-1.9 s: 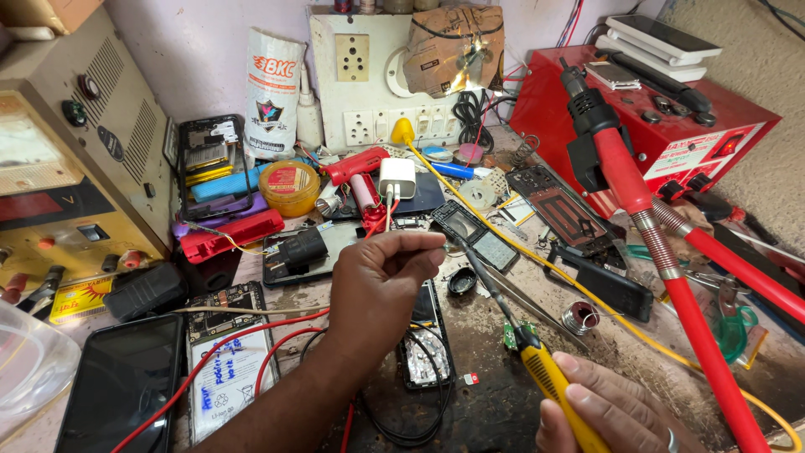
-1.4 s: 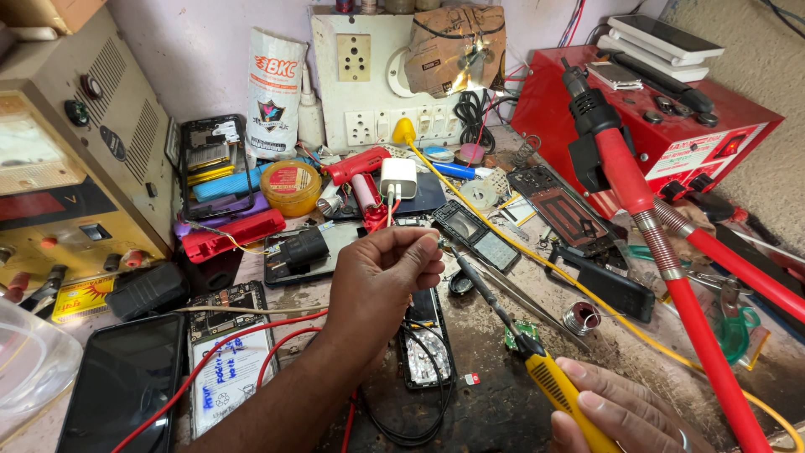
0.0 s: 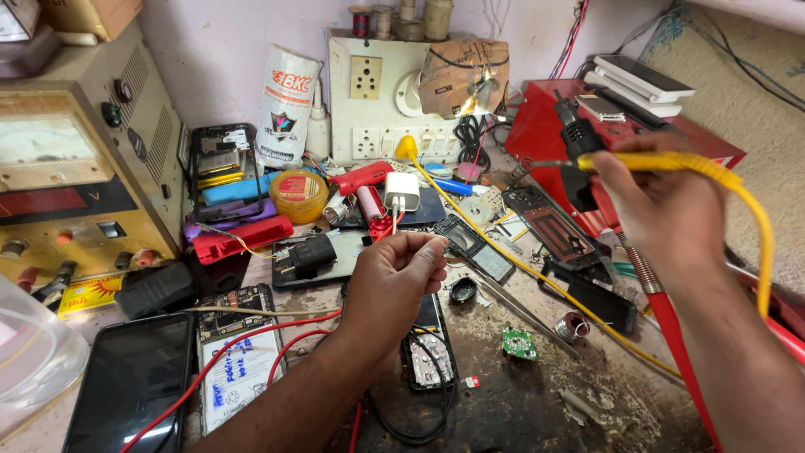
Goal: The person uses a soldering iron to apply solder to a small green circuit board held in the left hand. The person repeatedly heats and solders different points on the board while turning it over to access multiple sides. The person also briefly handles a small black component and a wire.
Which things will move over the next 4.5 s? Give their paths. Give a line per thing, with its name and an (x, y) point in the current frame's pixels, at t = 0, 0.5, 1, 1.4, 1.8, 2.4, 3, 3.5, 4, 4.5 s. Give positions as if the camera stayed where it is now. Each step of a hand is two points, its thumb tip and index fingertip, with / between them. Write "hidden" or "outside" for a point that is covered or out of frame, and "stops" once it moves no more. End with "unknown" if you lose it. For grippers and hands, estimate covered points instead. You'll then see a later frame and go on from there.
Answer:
yellow soldering iron: (610, 161) (551, 175) stops
tiny green circuit board: (447, 245) (458, 257) (481, 268) (485, 261) (490, 264) (503, 279) (503, 282) (511, 283) (512, 286) (516, 290)
metal tweezers: (518, 308) (518, 308) (519, 261) (529, 272) (527, 285) (522, 293) (519, 294) (526, 295) stops
left hand: (440, 242)/(447, 247) (452, 253)/(459, 257) (477, 274)/(487, 264) (477, 268)/(486, 255) (481, 269)/(492, 258) (490, 280)/(505, 269) (490, 283)/(506, 272) (497, 286)/(513, 275) (499, 287)/(515, 275) (504, 294)/(518, 279)
right hand: (597, 161)/(617, 147) (518, 199)/(550, 180) (518, 280)/(519, 249) (541, 287)/(529, 260) (521, 303)/(526, 263) (519, 305)/(527, 277) (518, 305)/(529, 278) (527, 300)/(539, 280) (525, 303)/(539, 281) (532, 300)/(542, 284)

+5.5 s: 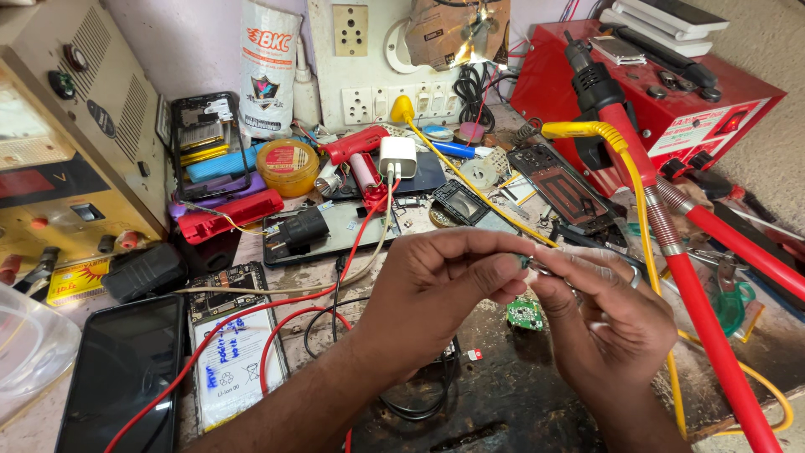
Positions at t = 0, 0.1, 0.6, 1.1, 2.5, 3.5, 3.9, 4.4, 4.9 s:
tiny green circuit board: (525, 262) (524, 262) (524, 262) (533, 264) (510, 240) (518, 252) (530, 257) (537, 266) (539, 269)
left hand: (507, 262)/(526, 249) (508, 263)/(527, 249) (508, 266)/(527, 250) (521, 274)/(533, 251) (503, 253)/(509, 232) (511, 266)/(514, 248) (515, 266)/(529, 245) (525, 275)/(538, 255) (524, 272)/(538, 256)
right hand: (536, 283)/(546, 252) (536, 284)/(549, 253) (535, 278)/(552, 257) (546, 290)/(559, 252) (549, 279)/(536, 245) (544, 276)/(533, 255) (547, 280)/(543, 255) (554, 286)/(558, 258) (554, 283)/(562, 259)

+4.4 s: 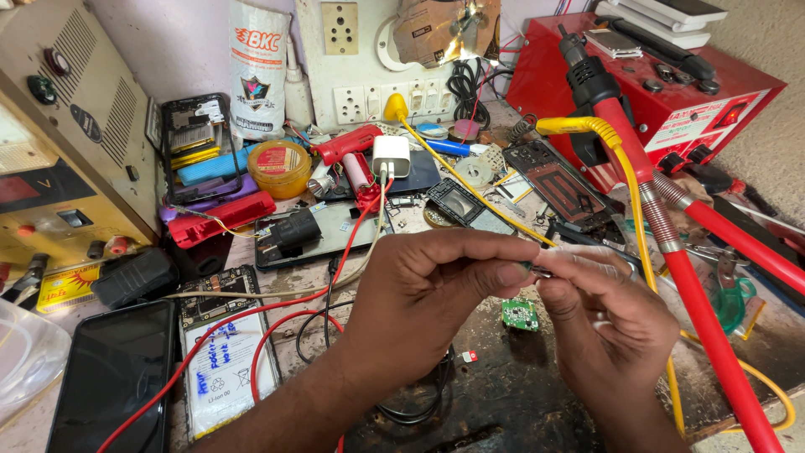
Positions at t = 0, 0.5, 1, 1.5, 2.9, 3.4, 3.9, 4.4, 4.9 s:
metal tweezers: (542, 273) (543, 277) (541, 276) (549, 275) (543, 276) (555, 281) (550, 279) (566, 270) (555, 276)
right hand: (545, 286)/(549, 257) (545, 283)/(552, 259) (544, 277)/(553, 256) (549, 276)/(560, 251) (549, 287)/(551, 260) (556, 290)/(561, 259) (550, 284)/(558, 263) (566, 287)/(571, 257) (554, 290)/(557, 260)

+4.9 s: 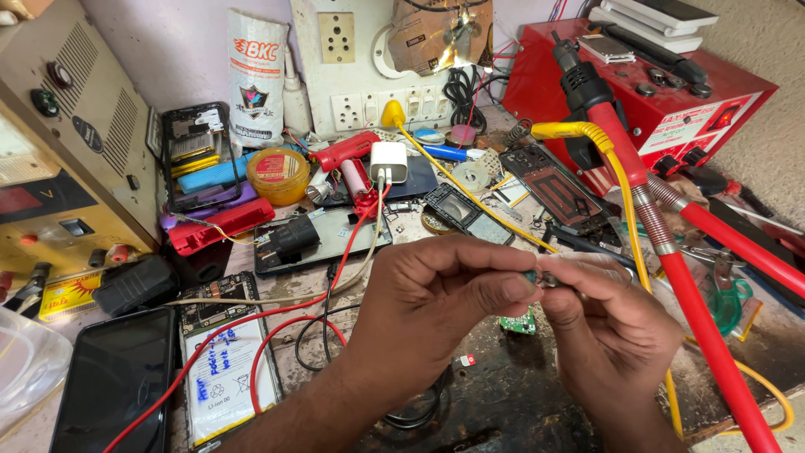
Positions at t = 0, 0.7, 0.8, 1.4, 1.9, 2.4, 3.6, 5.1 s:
tiny green circuit board: (531, 277) (523, 269) (525, 270) (504, 258) (488, 250) (494, 264) (514, 282) (513, 284)
metal tweezers: (551, 281) (542, 281) (542, 282) (606, 294) (523, 265) (511, 271) (530, 288) (530, 286)
left hand: (515, 286)/(524, 264) (507, 283)/(514, 259) (509, 285)/(516, 261) (486, 261)/(494, 243) (472, 257)/(481, 239) (480, 269)/(492, 251) (503, 289)/(513, 275) (502, 294)/(518, 273)
right hand: (550, 294)/(552, 264) (547, 295)/(551, 264) (546, 295)/(550, 264) (631, 265)/(629, 278) (525, 281)/(531, 251) (517, 282)/(520, 260) (531, 297)/(540, 270) (531, 295)/(540, 270)

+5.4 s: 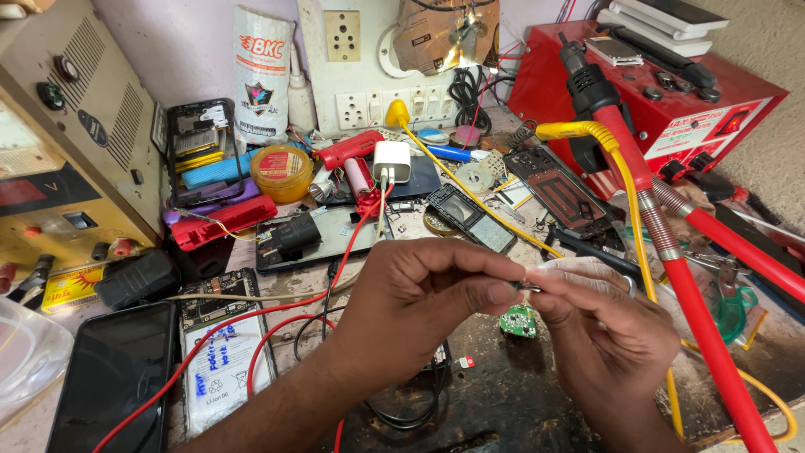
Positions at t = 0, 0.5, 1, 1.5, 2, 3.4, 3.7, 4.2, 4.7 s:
yellow soldering iron: (555, 131) (555, 131) (555, 131) (547, 124) (631, 200) (571, 317) (573, 319) (562, 329) (558, 335)
tiny green circuit board: (516, 286) (480, 239) (467, 238) (471, 239) (437, 216) hidden hidden hidden hidden
metal tweezers: (532, 288) (551, 253) (476, 267) (497, 306) stops
left hand: (503, 298)/(517, 277) (468, 251)/(477, 231) (456, 249)/(465, 228) (458, 250)/(471, 228) (426, 223)/(441, 205) (426, 232)/(439, 219) (426, 232)/(437, 218) (427, 233)/(435, 222) (426, 232)/(432, 223)
right hand: (536, 296)/(545, 277) (565, 261)/(563, 236) (490, 275)/(502, 247) (528, 148)/(552, 119) (700, 194)/(709, 196) (622, 324)/(652, 323) (621, 331)/(654, 327) (610, 349)/(660, 327) (606, 350)/(654, 340)

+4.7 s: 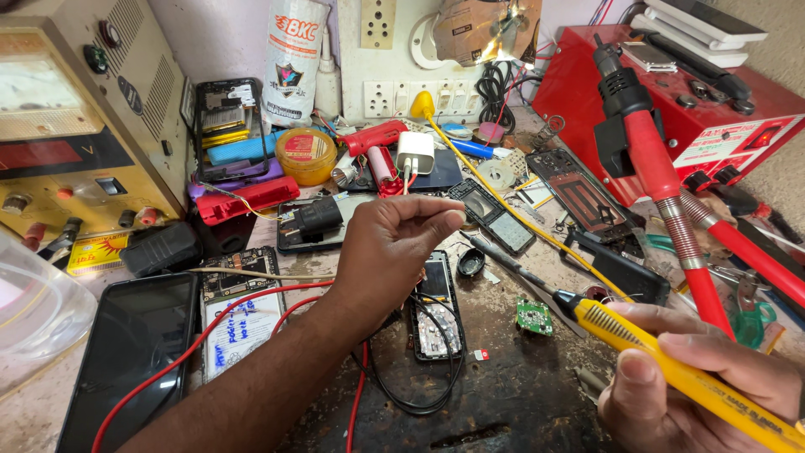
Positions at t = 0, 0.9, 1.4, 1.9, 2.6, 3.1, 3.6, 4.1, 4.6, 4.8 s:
yellow soldering iron: (604, 323) (595, 318) (610, 312) (612, 308) (608, 313) (612, 316) (607, 313) (613, 311) (610, 315) (607, 313)
left hand: (458, 219)/(463, 211) (462, 225)/(461, 220) (462, 222)/(463, 218) (462, 225)/(463, 220) (461, 225)/(457, 224) stops
right hand: (637, 348)/(687, 341) (622, 349)/(671, 340) (646, 333)/(687, 319) (653, 332)/(689, 331) (647, 337)/(691, 333) (648, 333)/(693, 327) (643, 336)/(681, 338) (644, 329)/(682, 331) (642, 331)/(679, 335) (639, 338)/(676, 338)

